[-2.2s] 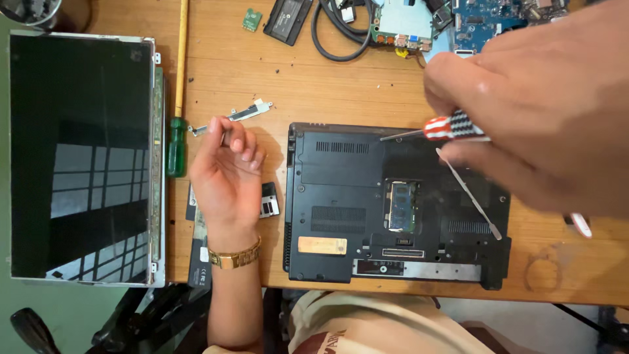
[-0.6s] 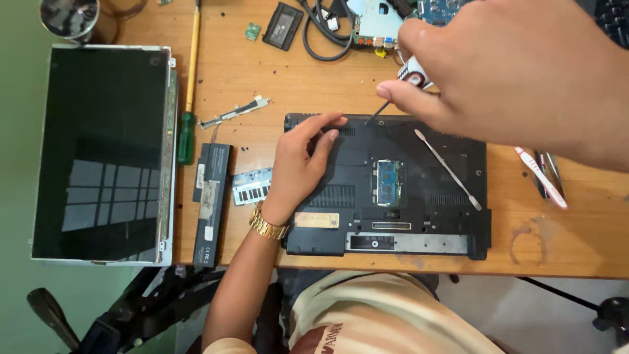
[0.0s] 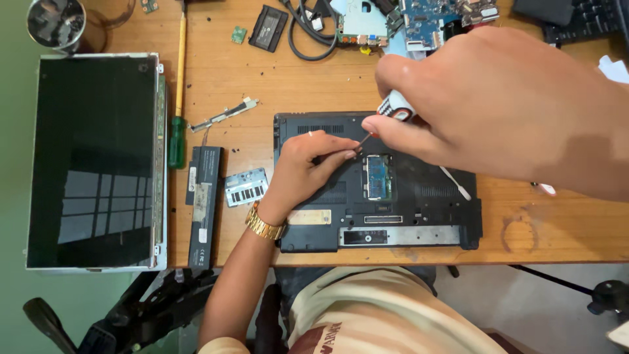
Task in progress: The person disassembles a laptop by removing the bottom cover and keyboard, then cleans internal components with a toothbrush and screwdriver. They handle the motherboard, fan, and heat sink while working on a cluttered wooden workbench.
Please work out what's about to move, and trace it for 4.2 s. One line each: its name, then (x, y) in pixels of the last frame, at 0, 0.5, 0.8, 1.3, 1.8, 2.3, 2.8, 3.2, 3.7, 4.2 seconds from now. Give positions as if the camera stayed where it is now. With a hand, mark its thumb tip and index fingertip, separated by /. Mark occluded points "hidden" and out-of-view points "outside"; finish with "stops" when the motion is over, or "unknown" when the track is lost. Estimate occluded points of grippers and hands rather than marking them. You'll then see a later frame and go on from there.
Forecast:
stars-and-stripes screwdriver: (391, 110) (383, 112) (376, 116) (378, 113) (367, 130) (381, 143) (381, 152) (380, 156) (369, 163) hidden
left hand: (351, 156)/(354, 146) (354, 154)/(357, 144) (355, 154)/(353, 144) (358, 155)/(359, 143) (365, 156)/(355, 150) (364, 160)/(365, 150) (358, 163)/(361, 156) (343, 165)/(361, 158) (347, 166)/(355, 161) (350, 162)/(362, 155)
right hand: (385, 131)/(432, 105) (379, 132)/(410, 101) (423, 124)/(386, 105) (429, 140)/(380, 129) (390, 149)/(407, 106) (374, 168)/(373, 108) (395, 157)/(398, 141) (404, 168)/(396, 148) (382, 181)/(391, 151) (380, 166)/(419, 140)

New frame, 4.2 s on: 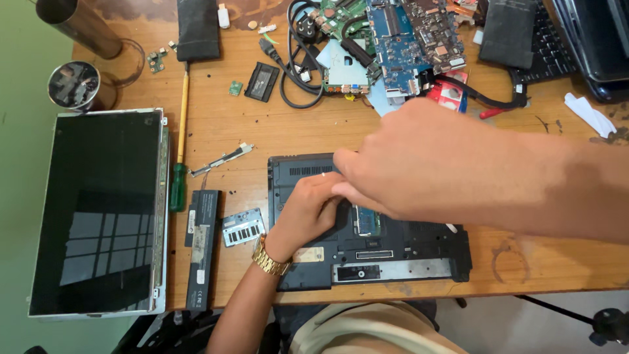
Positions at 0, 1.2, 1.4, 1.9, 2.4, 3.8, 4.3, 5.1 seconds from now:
stars-and-stripes screwdriver: hidden hidden hidden hidden (373, 175) (287, 219) (274, 191) (251, 230)
left hand: (339, 197)/(349, 190) (342, 204)/(353, 196) (343, 203)/(352, 193) (337, 207)/(356, 197) (252, 200)/(255, 189) (283, 225)/(285, 217) (280, 229)/(283, 223) (269, 234)/(279, 219)
right hand: (360, 198)/(393, 174) (414, 203)/(385, 190) (385, 196)/(345, 179) (374, 212)/(364, 183) (375, 196)/(383, 168) (310, 227)/(293, 208) (303, 215)/(266, 214) (264, 235)/(221, 232)

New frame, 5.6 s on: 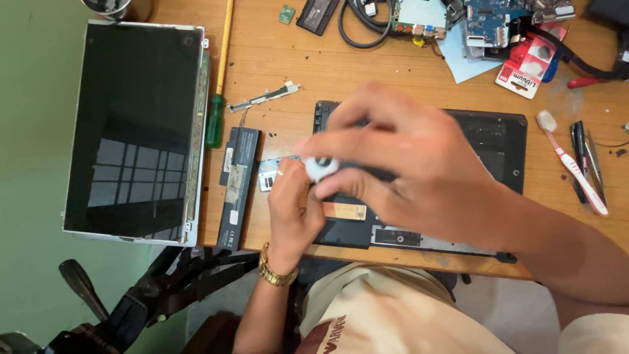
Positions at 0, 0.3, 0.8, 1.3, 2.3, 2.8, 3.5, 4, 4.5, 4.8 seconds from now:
stars-and-stripes screwdriver: (320, 168) (310, 176) (298, 213) (301, 207) (289, 207) (323, 177) (365, 156) (347, 163) (355, 167) (370, 165)
left hand: (318, 181)/(319, 176) (327, 183)/(330, 177) (331, 190)/(316, 186) (326, 191)/(321, 190) (322, 191)/(320, 187) (321, 195)/(324, 185) (308, 179)/(304, 176) (309, 187)/(312, 179) (314, 195)/(316, 181) (321, 195)/(321, 184)
right hand: (330, 179)/(307, 146) (339, 173)/(292, 148) (314, 207)/(317, 195) (319, 203)/(319, 189) (325, 196)/(316, 180) (341, 182)/(332, 158) (350, 171)/(341, 160) (344, 174)/(333, 169) (346, 175)/(338, 174) (356, 172)/(348, 167)

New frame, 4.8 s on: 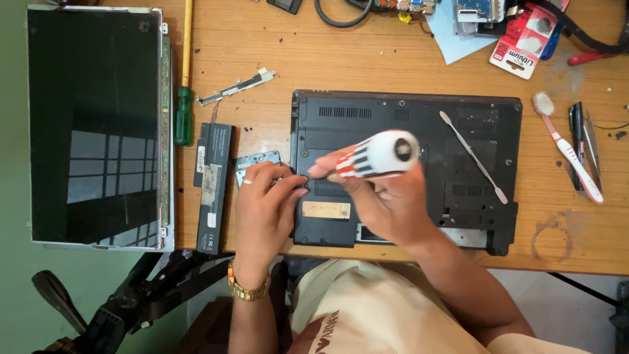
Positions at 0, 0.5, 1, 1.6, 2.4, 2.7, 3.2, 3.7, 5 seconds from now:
stars-and-stripes screwdriver: (352, 162) (391, 161) (424, 158) outside (617, 255) (607, 251) (597, 266) (611, 253) (569, 140)
left hand: (303, 190)/(302, 177) (302, 187)/(304, 183) (302, 185)/(302, 181) (355, 190)/(355, 186) (477, 236)/(516, 213) (498, 229)/(498, 221) (502, 231)/(508, 211) (507, 228)/(516, 209) (480, 199)/(489, 190)
right hand: (336, 171)/(327, 165) (365, 168)/(357, 160) (378, 167)/(373, 157) (564, 218)/(561, 219) (532, 232)/(547, 225) (531, 232)/(543, 233) (510, 238)/(532, 231) (515, 241)/(535, 226) (563, 187)/(571, 172)

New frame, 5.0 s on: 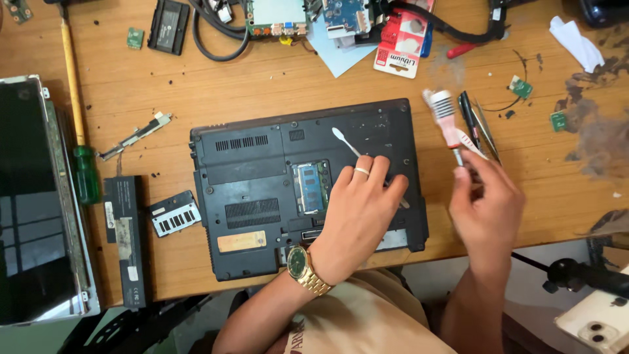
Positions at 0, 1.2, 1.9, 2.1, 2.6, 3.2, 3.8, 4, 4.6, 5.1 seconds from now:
stars-and-stripes screwdriver: (449, 128) (458, 105) stops
HP laptop: (309, 189) (309, 189) (307, 186) (305, 191) (311, 186) (302, 156) (306, 155) (304, 154) (298, 154) (299, 158)
metal spudger: (366, 163) (454, 135) (486, 149) stops
left hand: (388, 199)/(393, 188) (250, 221)/(238, 213) (216, 219)/(192, 189) (174, 204)/(184, 182) (194, 190)/(186, 166) (168, 150)/(152, 120) (183, 142)/(175, 117) (180, 145)/(174, 119) (177, 146)/(167, 123) (177, 154)/(160, 126)
right hand: (464, 170)/(467, 154) (471, 163)/(474, 146) (411, 190)/(429, 151) (421, 189)/(424, 156) (436, 170)/(430, 143) (445, 130)/(448, 95) (433, 129)/(431, 106) (428, 129)/(428, 105) (419, 130)/(422, 105) (422, 132)/(421, 108)

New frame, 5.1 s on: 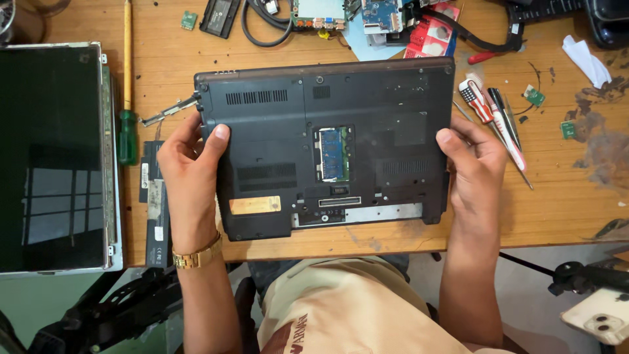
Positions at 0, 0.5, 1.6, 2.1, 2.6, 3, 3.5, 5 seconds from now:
HP laptop: (329, 149) (328, 151) (332, 164) (347, 178) (340, 191) (343, 184) (348, 183) (355, 179)
left hand: (224, 129)/(210, 106) (222, 130)/(213, 109) (219, 182)/(159, 171) (270, 244)/(203, 194) (255, 249)/(232, 243) (282, 265)/(241, 227) (293, 259)/(234, 221) (288, 255)/(263, 231)
right hand: (443, 135)/(441, 117) (442, 135)/(443, 116) (407, 219)/(431, 179) (352, 234)/(369, 203) (336, 270)/(357, 236) (340, 261)/(391, 206) (355, 256)/(405, 203) (426, 208)/(452, 177)

